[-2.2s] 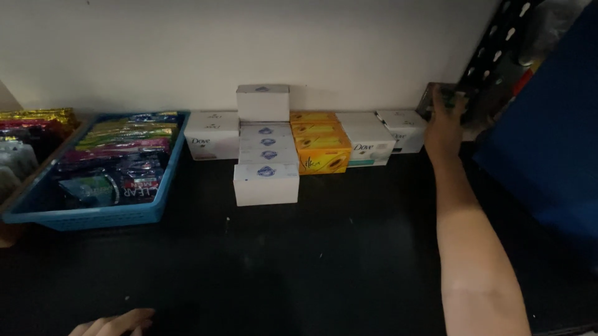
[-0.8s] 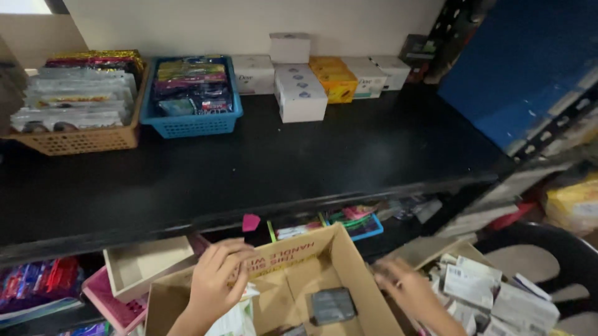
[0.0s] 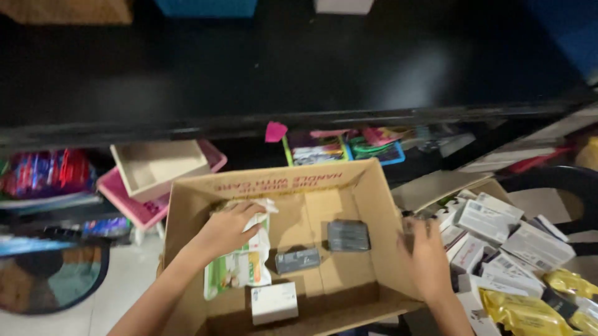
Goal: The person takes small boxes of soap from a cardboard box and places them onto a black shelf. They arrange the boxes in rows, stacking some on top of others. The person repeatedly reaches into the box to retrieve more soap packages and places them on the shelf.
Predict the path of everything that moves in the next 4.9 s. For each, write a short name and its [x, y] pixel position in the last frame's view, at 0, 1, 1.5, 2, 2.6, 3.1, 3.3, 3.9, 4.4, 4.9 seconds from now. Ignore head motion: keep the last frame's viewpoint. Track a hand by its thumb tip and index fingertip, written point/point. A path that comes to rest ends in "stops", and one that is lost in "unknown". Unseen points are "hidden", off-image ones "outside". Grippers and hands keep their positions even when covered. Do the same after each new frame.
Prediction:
dark gray Dove Men soap box with green label: [348, 235] [300, 214] [312, 223] [303, 207] [310, 204] [522, 94] outside outside outside outside
left hand: [261, 227]/[263, 211] [291, 220]/[287, 199] [313, 251]/[311, 234] [296, 223]/[301, 216] [299, 227]/[299, 214] [326, 132]/[339, 105] [312, 91]/[321, 73] [292, 109]/[291, 88] [274, 130]/[271, 111] [296, 150]/[292, 132]
right hand: [395, 239]/[406, 223] [323, 237]/[329, 185] [332, 214]/[326, 201] [329, 222]/[324, 210] [334, 218]/[328, 204] [490, 139]/[508, 113] [578, 48]/outside [521, 8]/outside outside outside

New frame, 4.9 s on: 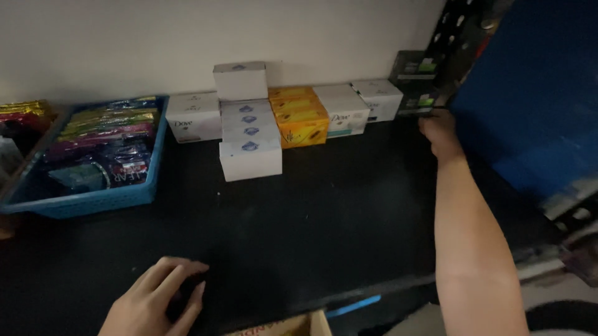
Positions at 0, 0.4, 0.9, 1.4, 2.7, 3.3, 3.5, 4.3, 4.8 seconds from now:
dark gray Dove Men soap box with green label: outside outside outside outside outside outside outside [442, 180] [429, 124]
left hand: outside/[198, 314] [204, 292]/[205, 275] outside outside outside outside outside [168, 333]/[171, 299] [187, 311]/[188, 284]
right hand: [419, 119]/[422, 112] [422, 145]/[421, 133] outside outside outside outside outside [466, 186]/[473, 160] [443, 135]/[447, 121]

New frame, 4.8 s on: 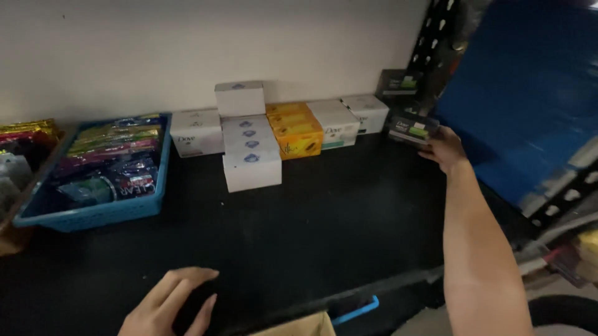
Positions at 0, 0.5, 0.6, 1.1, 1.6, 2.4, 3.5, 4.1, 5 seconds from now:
left hand: [213, 296]/[212, 272] [211, 307]/[208, 285] [206, 311]/[207, 284] [211, 304]/[207, 283] [207, 323]/[213, 309] outside outside outside outside
right hand: [426, 139]/[428, 127] [389, 132]/[432, 124] [390, 133]/[431, 124] [391, 134]/[422, 123] [436, 188]/[430, 179] outside outside outside outside

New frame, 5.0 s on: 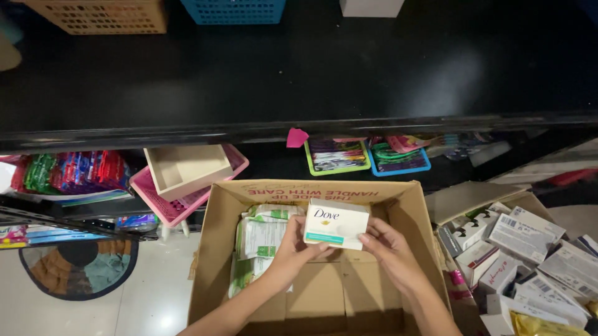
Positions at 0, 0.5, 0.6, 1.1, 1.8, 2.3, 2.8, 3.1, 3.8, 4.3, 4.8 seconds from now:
white Dove soap box with teal stripe: [336, 225] [347, 225] [359, 222] [542, 50] outside outside outside outside hidden hidden hidden
white Dove soap box with barcode: [572, 269] [572, 269] [572, 269] hidden hidden hidden hidden hidden [567, 269] [500, 264] [335, 240]
left hand: [325, 245]/[316, 224] [334, 246]/[322, 223] [340, 245]/[329, 220] [271, 86]/[264, 55] [262, 88]/[254, 67] [261, 88]/[254, 69] [267, 82]/[264, 67] [257, 124]/[257, 112] unknown
right hand: [363, 236]/[355, 221] [370, 236]/[367, 216] [382, 234]/[380, 210] [563, 81]/[570, 51] [498, 2]/outside [474, 0]/outside [515, 15]/outside [592, 197]/[596, 178] [566, 282]/[588, 254] [517, 297]/[535, 266] [479, 315]/[502, 286]

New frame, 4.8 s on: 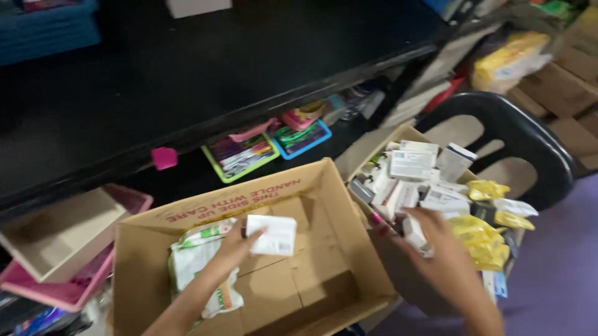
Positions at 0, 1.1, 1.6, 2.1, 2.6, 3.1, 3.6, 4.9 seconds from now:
white Dove soap box with barcode: [271, 235] [269, 214] stops
white Dove soap box with blue side and barcode: [418, 233] [350, 243] [274, 254] [275, 253] [274, 248] stops
white Dove soap box with barcode: [412, 164] [412, 164] [412, 167] [393, 146] [308, 241] [308, 229] stops
white soap box with maroon stripe: [388, 196] [388, 196] [388, 196] [388, 196] [388, 196] [388, 196] [393, 206] [316, 264]
left hand: [267, 235]/[260, 228] [338, 263]/[332, 209] [267, 252]/[267, 253] [278, 261]/[258, 233] [273, 246]/[269, 227] [267, 248]/[267, 229] [273, 249]/[274, 232] [299, 280]/[298, 249]
right hand: [396, 245]/[404, 212] [374, 256]/[372, 223] [418, 185]/[419, 149] [401, 176]/[406, 137] [325, 237]/[302, 221] [409, 201]/[387, 181] [398, 207]/[380, 193] [399, 210]/[406, 174]

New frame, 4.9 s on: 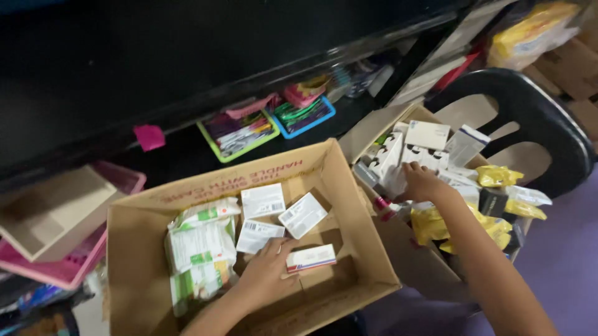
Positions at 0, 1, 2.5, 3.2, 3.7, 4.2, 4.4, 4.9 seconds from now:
white Dove soap box with blue side and barcode: [260, 237] [260, 237] [260, 237] [260, 237] [260, 237] [259, 244] [260, 242] [257, 223]
white soap box with maroon stripe: [311, 259] [201, 324] stops
white Dr. Kaufmann soap box: [397, 182] [233, 250] hidden [172, 294] stops
white Dove soap box with teal stripe: [427, 134] [427, 134] [427, 134] [379, 181] [267, 283] [261, 294] stops
dark gray Dove Men soap box with red label: [365, 175] [365, 175] [365, 175] [366, 177] [367, 179] [370, 177] [367, 175] [384, 167]
left hand: [293, 273]/[293, 243] [201, 262]/[200, 240] [230, 252]/[235, 230] [289, 260]/[283, 208] [275, 277]/[265, 266] [262, 279]/[252, 269] [253, 259]/[264, 230] [242, 222]/[250, 209]
right hand: [396, 201]/[403, 165] [235, 266]/[245, 229] [444, 163]/[454, 134] [402, 182]/[393, 164] [364, 183]/[360, 176] [374, 191]/[363, 171] [374, 188]/[368, 165] [400, 164]/[407, 146]

